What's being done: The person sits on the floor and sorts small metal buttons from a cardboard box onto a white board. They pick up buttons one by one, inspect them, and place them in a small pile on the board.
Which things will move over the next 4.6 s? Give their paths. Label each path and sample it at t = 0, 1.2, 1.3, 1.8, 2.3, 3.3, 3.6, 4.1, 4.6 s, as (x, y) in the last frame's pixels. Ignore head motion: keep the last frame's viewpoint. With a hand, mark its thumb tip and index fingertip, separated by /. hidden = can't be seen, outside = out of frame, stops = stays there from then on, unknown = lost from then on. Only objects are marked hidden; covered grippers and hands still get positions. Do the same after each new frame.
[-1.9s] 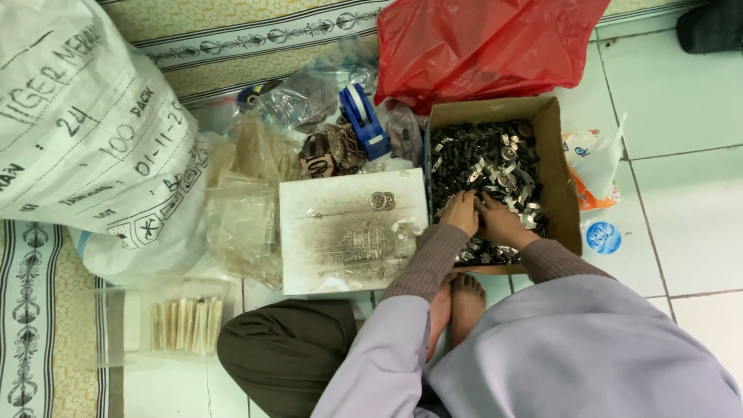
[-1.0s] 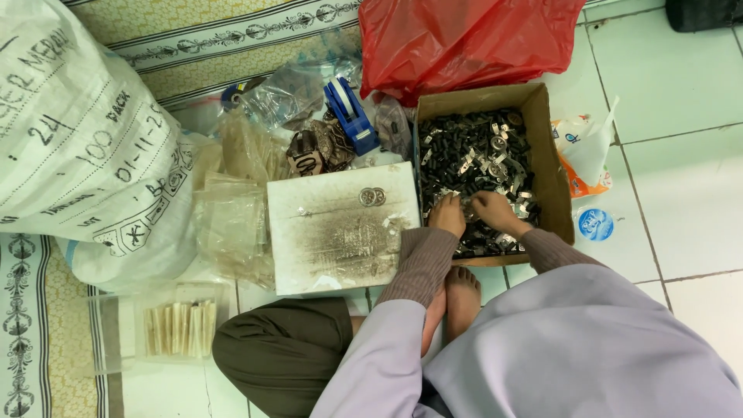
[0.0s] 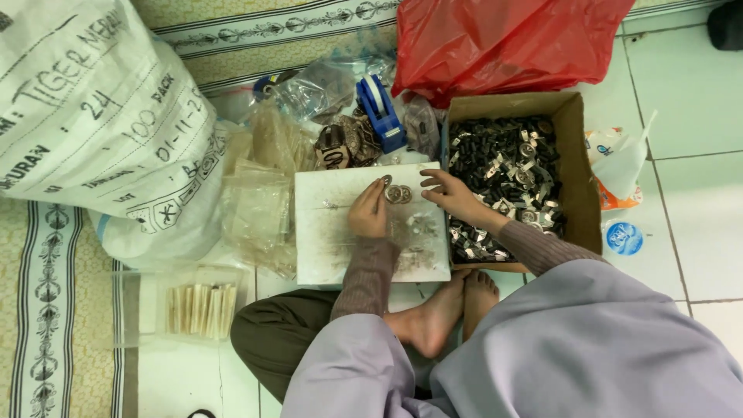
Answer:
left hand: (382, 191)/(382, 181) (387, 208)/(388, 196) (387, 207)/(388, 195) (383, 197)/(377, 186) (502, 227)/(503, 205) (485, 211)/(479, 196) (482, 207)/(475, 187) (500, 257)/(499, 233) (502, 202)/(498, 194)
right hand: (422, 191)/(421, 170) (410, 222)/(403, 197) (410, 222)/(403, 197) (472, 190)/(474, 169) (511, 244)/(509, 216) (533, 224)/(542, 206) (525, 236)/(525, 216) (519, 204)/(521, 202) (514, 197)/(513, 196)

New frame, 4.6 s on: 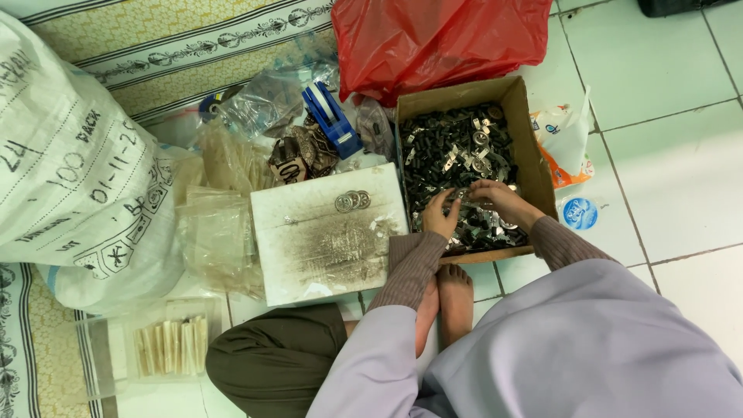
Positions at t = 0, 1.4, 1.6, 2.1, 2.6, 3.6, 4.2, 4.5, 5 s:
round silver metal button: (461, 193) (361, 208) stops
round silver metal button: hidden hidden hidden hidden hidden hidden (452, 199) (449, 196) (440, 182)
left hand: (457, 200)/(453, 191) (362, 226)/(351, 204) (363, 227)/(354, 204) (363, 227)/(352, 202) (363, 212)/(346, 194) (457, 229)/(454, 215) (448, 195)/(446, 194) (443, 191)/(442, 191) (439, 186)/(436, 180)
right hand: (467, 193)/(466, 191) (366, 222)/(357, 217) (371, 219)/(357, 212) (373, 219)/(354, 205) (439, 173)/(445, 157) (488, 227)/(490, 220) (460, 191)/(458, 192) (459, 195)/(461, 186) (446, 182)/(444, 185)

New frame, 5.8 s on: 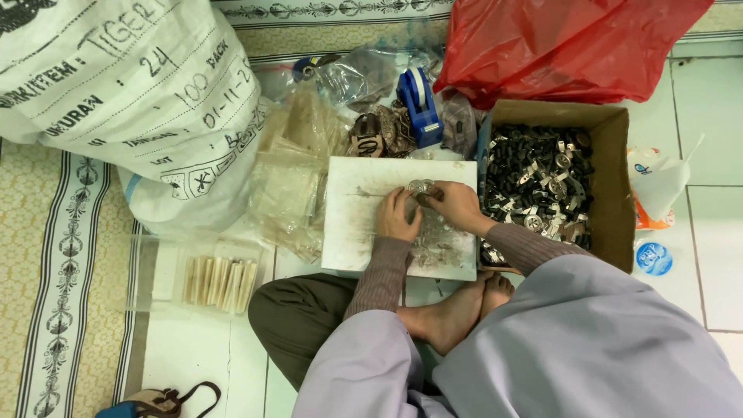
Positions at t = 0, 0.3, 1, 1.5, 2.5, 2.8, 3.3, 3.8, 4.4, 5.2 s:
round silver metal button: (419, 188) (425, 197) stops
round silver metal button: hidden hidden hidden hidden hidden hidden (520, 200) (482, 193) (412, 200) (422, 201)
left hand: (419, 208)/(410, 192) (420, 210)/(412, 192) (422, 208)/(423, 191) (418, 207)/(414, 188) (517, 242)/(516, 219) (515, 245)/(510, 224) (520, 206)/(519, 200) (484, 200)/(482, 195) (413, 202)/(408, 193) (421, 206)/(418, 191)
right hand: (427, 203)/(429, 198) (429, 199)/(430, 190) (437, 203)/(431, 191) (456, 192)/(453, 177) (532, 238)/(533, 222) (534, 232)/(532, 227) (536, 198)/(530, 193) (499, 190)/(494, 183) (448, 218)/(438, 200) (443, 223)/(432, 208)

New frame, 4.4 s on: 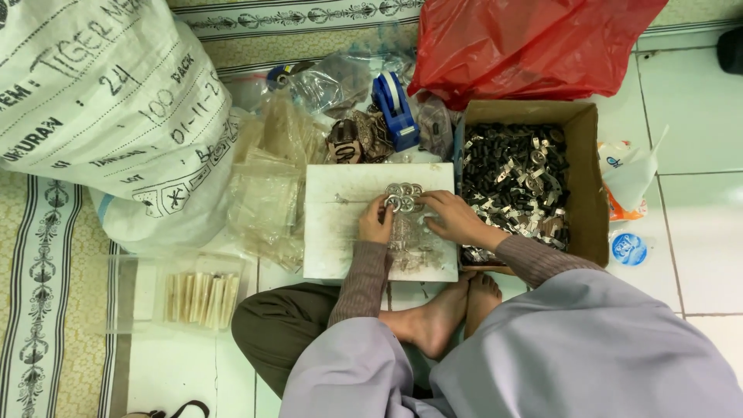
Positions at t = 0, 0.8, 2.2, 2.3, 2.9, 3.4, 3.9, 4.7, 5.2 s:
left hand: (392, 205)/(386, 197) (400, 209)/(396, 195) (502, 241)/(499, 210) (499, 242)/(495, 216) (493, 241)/(487, 231) (496, 248)/(489, 235) (493, 238)/(490, 201) (494, 203)/(487, 197) (492, 187)/(494, 184)
right hand: (426, 220)/(415, 202) (422, 225)/(411, 211) (535, 234)/(536, 206) (535, 236)/(537, 211) (532, 217)/(534, 195) (534, 232)/(530, 217) (542, 215)/(544, 198) (511, 228)/(505, 205) (510, 194)/(516, 182)

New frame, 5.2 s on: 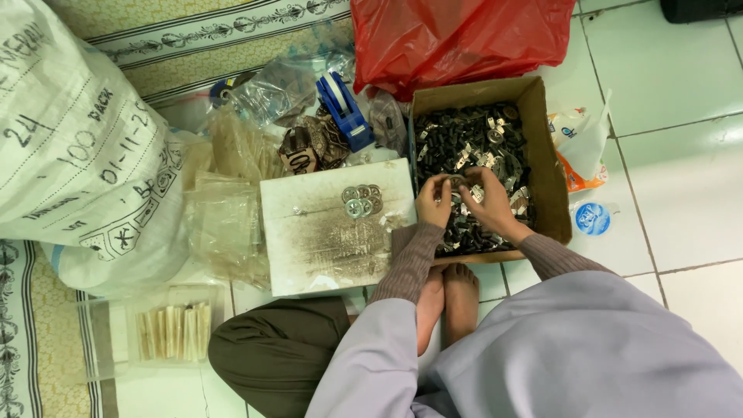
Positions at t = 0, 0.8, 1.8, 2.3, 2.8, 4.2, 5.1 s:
round silver metal button: (455, 181) (373, 216) stops
left hand: (445, 181)/(448, 177) (358, 224)/(358, 214) (356, 223)/(350, 206) (415, 199)/(412, 190) (474, 250)/(455, 212) (456, 214)/(445, 207) (454, 222)/(448, 212)
right hand: (461, 187)/(466, 173) (377, 218)/(379, 212) (379, 212)/(372, 196) (464, 193)/(482, 163) (485, 242)/(498, 214) (481, 225)/(487, 208) (473, 221)/(468, 197)

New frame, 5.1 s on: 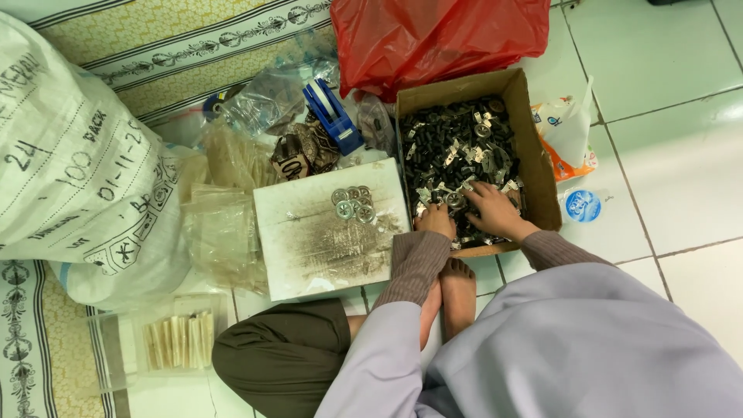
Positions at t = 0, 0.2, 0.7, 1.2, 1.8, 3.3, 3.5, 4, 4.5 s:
round silver metal button: (455, 201) (455, 201) (454, 201) (454, 191) (440, 189) (353, 218) stops
left hand: (452, 219)/(445, 209) (453, 221)/(448, 207) (451, 205)/(447, 195) (449, 194)/(445, 189) (439, 192)/(436, 188) (347, 225)/(341, 210) (347, 225)/(340, 210) (345, 224)/(330, 210) (432, 208)/(432, 187)
right hand: (469, 216)/(462, 193) (464, 224)/(455, 205) (462, 206)/(463, 201) (456, 192)/(453, 190) (443, 189)/(439, 188) (366, 236)/(353, 220) (367, 237)/(353, 220) (392, 208)/(386, 192) (445, 209)/(452, 180)

